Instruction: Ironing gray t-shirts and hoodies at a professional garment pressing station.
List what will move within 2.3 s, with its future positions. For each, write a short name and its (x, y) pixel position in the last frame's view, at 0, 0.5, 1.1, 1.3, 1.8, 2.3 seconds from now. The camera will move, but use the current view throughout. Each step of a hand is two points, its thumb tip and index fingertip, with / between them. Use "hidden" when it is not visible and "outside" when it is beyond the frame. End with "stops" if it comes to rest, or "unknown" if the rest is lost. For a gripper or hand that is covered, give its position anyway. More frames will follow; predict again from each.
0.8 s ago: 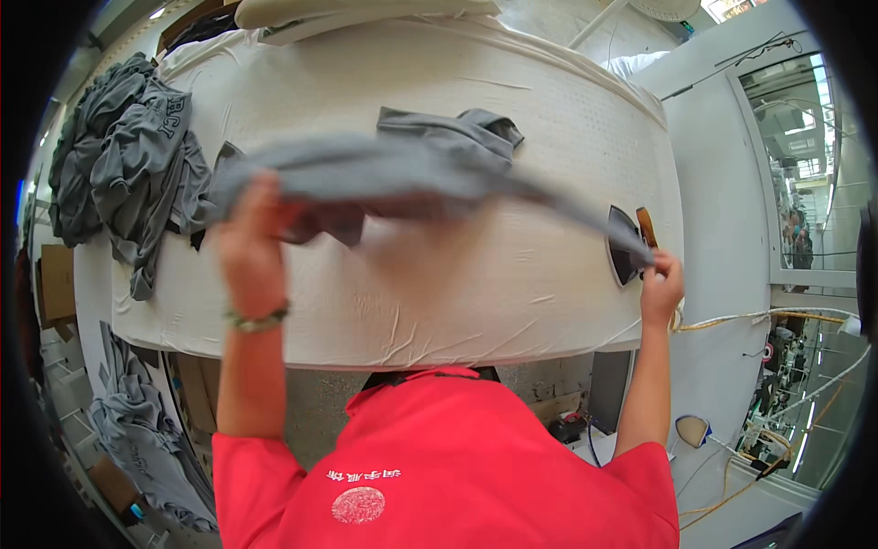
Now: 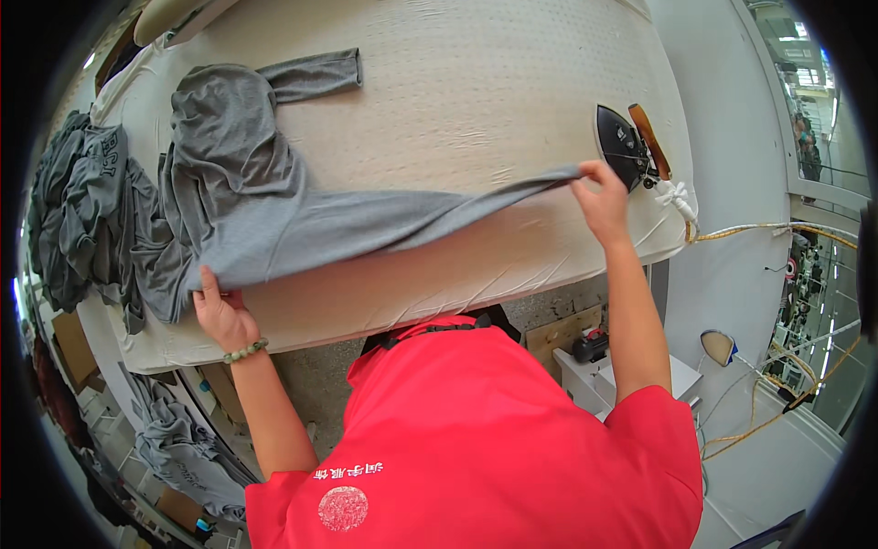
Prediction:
gray long-sleeve shirt: (268, 213) (277, 217) (266, 212) (287, 212) (276, 239) (258, 236)
left hand: (207, 269)/(209, 267) (263, 281)/(266, 283) (220, 254)/(220, 256) (202, 262)/(203, 263) (283, 289)/(278, 294) (321, 223)/(331, 204)
right hand: (570, 187)/(574, 178) (548, 236)/(555, 236) (544, 221)/(542, 202) (604, 156)/(590, 133) (558, 207)/(549, 197) (562, 208)/(568, 180)

